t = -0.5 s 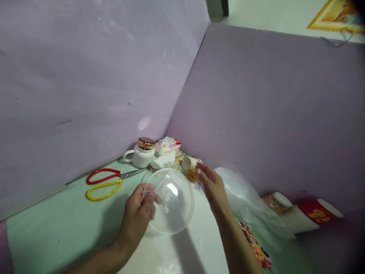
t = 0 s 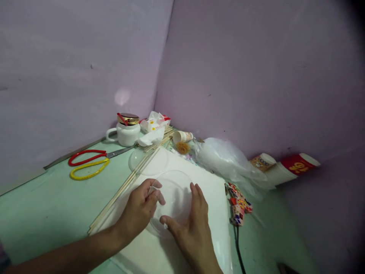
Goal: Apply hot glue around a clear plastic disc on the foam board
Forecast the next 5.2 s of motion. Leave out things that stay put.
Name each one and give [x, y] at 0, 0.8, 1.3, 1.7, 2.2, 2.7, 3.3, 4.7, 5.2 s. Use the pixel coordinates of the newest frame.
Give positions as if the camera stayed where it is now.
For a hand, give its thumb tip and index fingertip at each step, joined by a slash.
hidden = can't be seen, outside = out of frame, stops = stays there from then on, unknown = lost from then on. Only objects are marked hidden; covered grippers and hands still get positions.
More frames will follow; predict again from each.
left hand: [161, 190]/[160, 189] [162, 194]/[161, 192] [163, 196]/[162, 193] [163, 196]/[163, 193] [162, 195]/[162, 193] [162, 196]/[162, 194] [161, 200]/[162, 197] [145, 184]/[139, 200] [150, 178]/[148, 184]
right hand: [167, 214]/[194, 186] [172, 202]/[195, 185] [173, 200]/[198, 184] [179, 202]/[195, 185] [178, 202]/[195, 185] [179, 200]/[193, 185] [171, 203]/[194, 183] [170, 216]/[168, 230] [247, 201]/[253, 215]

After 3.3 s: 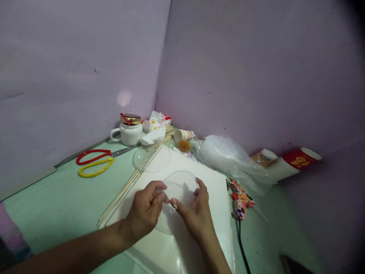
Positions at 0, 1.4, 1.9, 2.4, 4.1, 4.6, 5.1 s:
large clear plastic disc: [177, 202] [170, 200] [170, 200] [170, 200] [162, 186] [165, 191] [166, 192]
colorful patterned hot glue gun: [240, 198] [240, 198] [240, 198] hidden hidden hidden [195, 197]
left hand: [164, 194]/[165, 191] [149, 178]/[144, 193] [154, 174]/[151, 180] [150, 180]/[152, 185] [156, 176]/[154, 174] [153, 179]/[154, 180] [154, 181]/[156, 181]
right hand: [174, 198]/[196, 179] [173, 207]/[172, 220] [248, 195]/[254, 208] unknown

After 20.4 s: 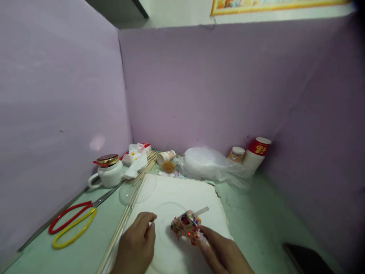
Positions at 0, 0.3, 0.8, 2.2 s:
large clear plastic disc: [173, 234] [173, 234] [173, 234] [165, 233]
colorful patterned hot glue gun: hidden [188, 227] [202, 216] [199, 219]
left hand: [153, 226]/[156, 222] [153, 225]/[149, 222] [145, 217]/[148, 210] [151, 219]/[150, 227]

